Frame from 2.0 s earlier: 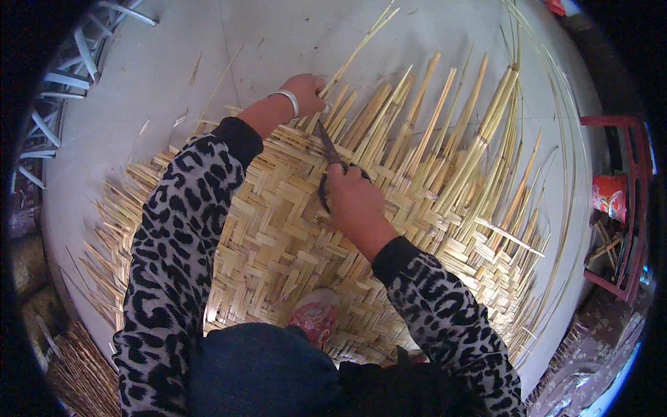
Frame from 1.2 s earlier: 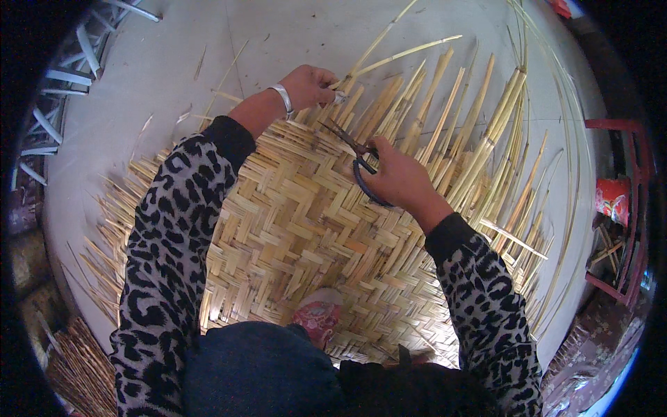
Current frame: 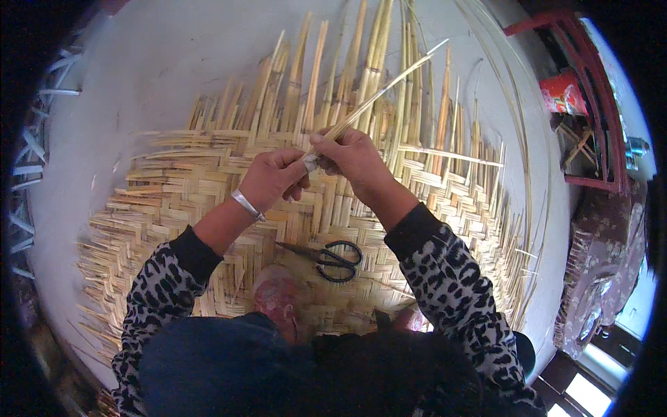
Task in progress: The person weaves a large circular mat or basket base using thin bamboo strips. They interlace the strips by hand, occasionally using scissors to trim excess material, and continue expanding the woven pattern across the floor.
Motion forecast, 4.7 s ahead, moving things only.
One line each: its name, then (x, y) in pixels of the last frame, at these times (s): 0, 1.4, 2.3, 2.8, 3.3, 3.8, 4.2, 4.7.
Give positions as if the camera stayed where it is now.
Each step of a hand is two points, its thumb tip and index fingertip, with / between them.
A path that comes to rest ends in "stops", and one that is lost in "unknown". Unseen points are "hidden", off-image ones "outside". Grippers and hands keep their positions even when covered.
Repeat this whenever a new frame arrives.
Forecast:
split pale bamboo strip: (373, 99) (359, 129) (335, 150) (366, 98) (359, 85) (365, 86) (347, 87) (364, 92)
left hand: (305, 160)/(309, 170) (319, 207)/(314, 216) (299, 225)/(300, 232) (280, 173)/(276, 170) (285, 119)/(285, 113) (290, 123)/(282, 121) (283, 120)/(274, 115) (283, 121)/(278, 119)
right hand: (314, 136)/(313, 142) (329, 174)/(329, 170) (354, 125)/(350, 128) (309, 152)/(312, 155) (304, 143)/(305, 146) (303, 149)/(305, 152) (298, 149)/(308, 151) (299, 146)/(300, 150)

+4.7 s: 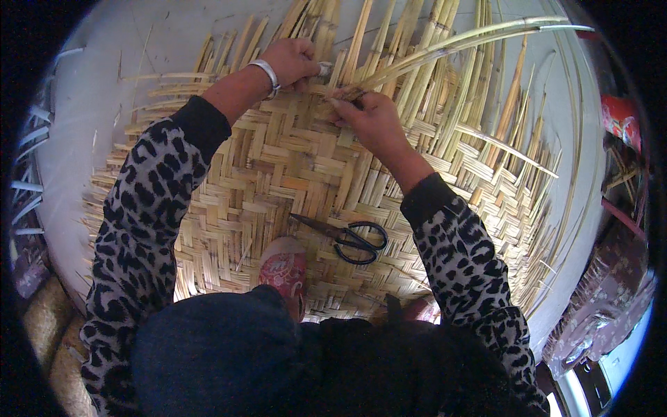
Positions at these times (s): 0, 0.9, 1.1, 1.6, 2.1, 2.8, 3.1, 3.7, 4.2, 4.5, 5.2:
split pale bamboo strip: (432, 52) (333, 37) (329, 39) (336, 24) (336, 26) (353, 14) (353, 14) (353, 14) hidden hidden hidden
flat pale bamboo strip: (509, 149) (509, 149) (509, 149) (509, 149) (509, 149) (509, 149) (509, 149) (515, 157) (509, 165) (524, 152) (460, 104)
left hand: (317, 69)/(311, 65) (314, 68)/(315, 58) (311, 76)/(315, 50) (330, 62)/(320, 58) (323, 73)/(317, 70) (329, 65)/(323, 48) (333, 89)/(339, 66) (363, 126)/(379, 97) (408, 118)/(420, 109) (461, 136)/(454, 127) (458, 114)/(448, 114)
right hand: (334, 102)/(335, 105) (321, 103)/(336, 98) (321, 111)/(337, 105) (326, 88)/(338, 86) (320, 96)/(336, 96) (366, 196)/(374, 190) (455, 151)/(455, 146) (487, 137)/(480, 133) (507, 159)/(501, 155) (533, 151)/(509, 142) (487, 109)/(484, 115)

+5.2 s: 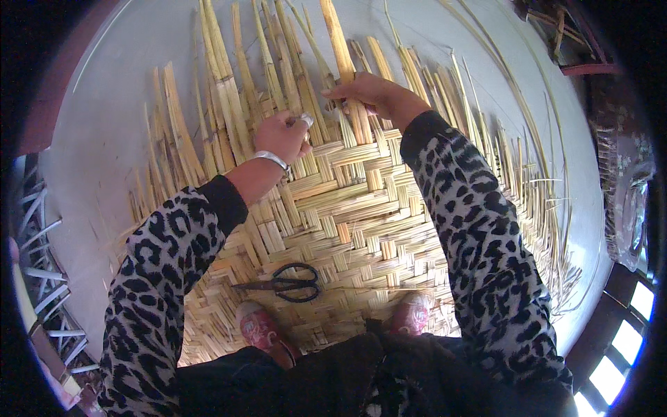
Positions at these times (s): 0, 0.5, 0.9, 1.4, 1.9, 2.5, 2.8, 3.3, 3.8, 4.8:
flat pale bamboo strip: (304, 113) (295, 85) (294, 88) (374, 43) (382, 31) (389, 93) (382, 89) (394, 124) (404, 121) (391, 104)
left hand: (307, 122)/(302, 129) (308, 120)/(303, 129) (307, 124)/(305, 127) (317, 129)/(317, 122) (311, 130)/(316, 122) (317, 128)/(323, 124) (315, 129)/(325, 120) (305, 137)/(309, 119) (302, 162)/(315, 141) (378, 125)/(364, 121)
right hand: (325, 95)/(335, 101) (309, 93)/(315, 94) (318, 93)/(326, 88) (330, 85)/(346, 71) (353, 80)/(355, 67) (380, 85)/(373, 85) (376, 93)/(376, 87) (384, 122)/(388, 121) (368, 125)/(381, 123) (456, 94)/(443, 94)

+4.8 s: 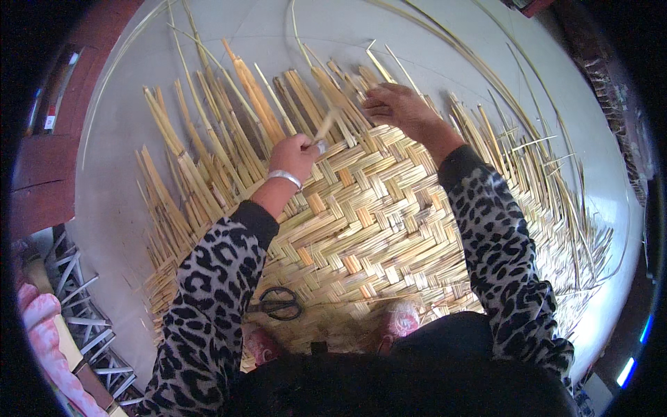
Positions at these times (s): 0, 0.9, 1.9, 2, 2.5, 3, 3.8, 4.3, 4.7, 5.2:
flat pale bamboo strip: (327, 123) (313, 101) (303, 97) (302, 96) (280, 103) (336, 123) (357, 131) (371, 120) (368, 107) (350, 106)
left hand: (319, 148)/(307, 148) (318, 127)/(304, 126) (316, 124)/(303, 127) (316, 122)/(304, 124) (307, 116)/(302, 120) (316, 134)/(316, 126) (321, 174)/(321, 156) (363, 129)/(361, 119) (365, 119)/(355, 116) (353, 115)/(344, 119)
right hand: (376, 90)/(367, 95) (339, 99)/(342, 95) (327, 111)/(331, 112) (313, 111)/(322, 109) (316, 116)/(330, 118) (341, 107)/(339, 106) (364, 122)/(364, 118) (384, 118)/(378, 116) (364, 88)/(369, 90) (369, 80)/(357, 86)

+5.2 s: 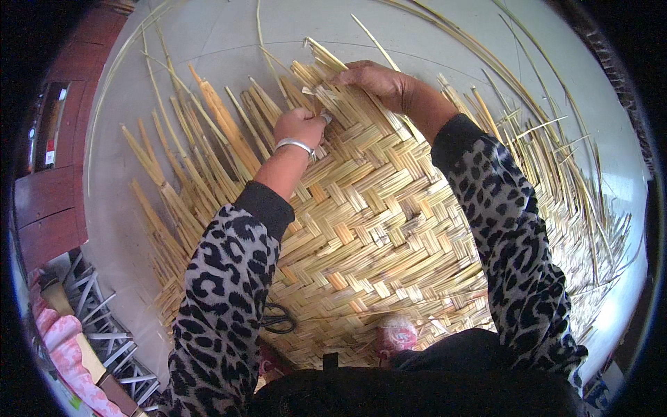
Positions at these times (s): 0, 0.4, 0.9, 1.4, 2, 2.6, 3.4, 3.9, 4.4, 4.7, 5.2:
long wide golden bamboo strip: hidden hidden hidden hidden (556, 139) (556, 139) (544, 118) (565, 135) stops
thin greenish bamboo strip: hidden hidden hidden hidden hidden (571, 154) (571, 154) (574, 155) (574, 157) (577, 160) (591, 163)
left hand: (327, 119)/(319, 124) (323, 131)/(325, 123) (333, 158)/(330, 137) (340, 178)/(347, 151) (334, 214)/(335, 194) (362, 307)/(373, 297) (365, 297)/(370, 286) (367, 296)/(372, 287) stops
right hand: (330, 80)/(322, 88) (333, 93)/(332, 97) (337, 107)/(343, 95) (396, 129)/(398, 102) (423, 311)/(424, 292) (534, 238)/(539, 229) (569, 166)/(569, 164) (565, 155)/(566, 155) (569, 162)/(569, 158) (568, 164)/(567, 164) (575, 153)/(576, 152)

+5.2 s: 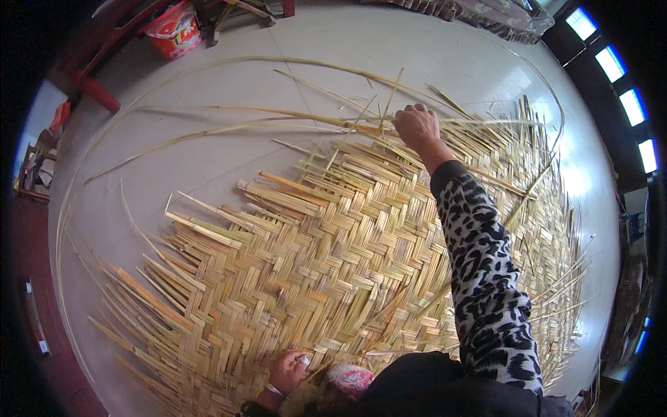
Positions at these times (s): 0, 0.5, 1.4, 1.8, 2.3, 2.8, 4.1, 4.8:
long wide golden bamboo strip: (349, 125) (365, 133) (324, 167) (324, 168) (329, 146) (254, 236) hidden (184, 356)
thin greenish bamboo strip: (401, 121) (379, 125) (379, 125) (379, 125) (379, 125) (379, 125) hidden hidden
left hand: (305, 362)/(305, 354) (305, 360)/(306, 353) (307, 353)/(304, 348) (306, 355)/(304, 348) (301, 352)/(299, 342) (241, 291)/(248, 276) outside/(155, 409) (165, 406)/(167, 401)
right hand: (398, 123)/(400, 121) (404, 146)/(405, 143) (387, 180)/(384, 163) (405, 204)/(407, 181) (409, 180)/(411, 178) (315, 254)/(328, 252) unknown

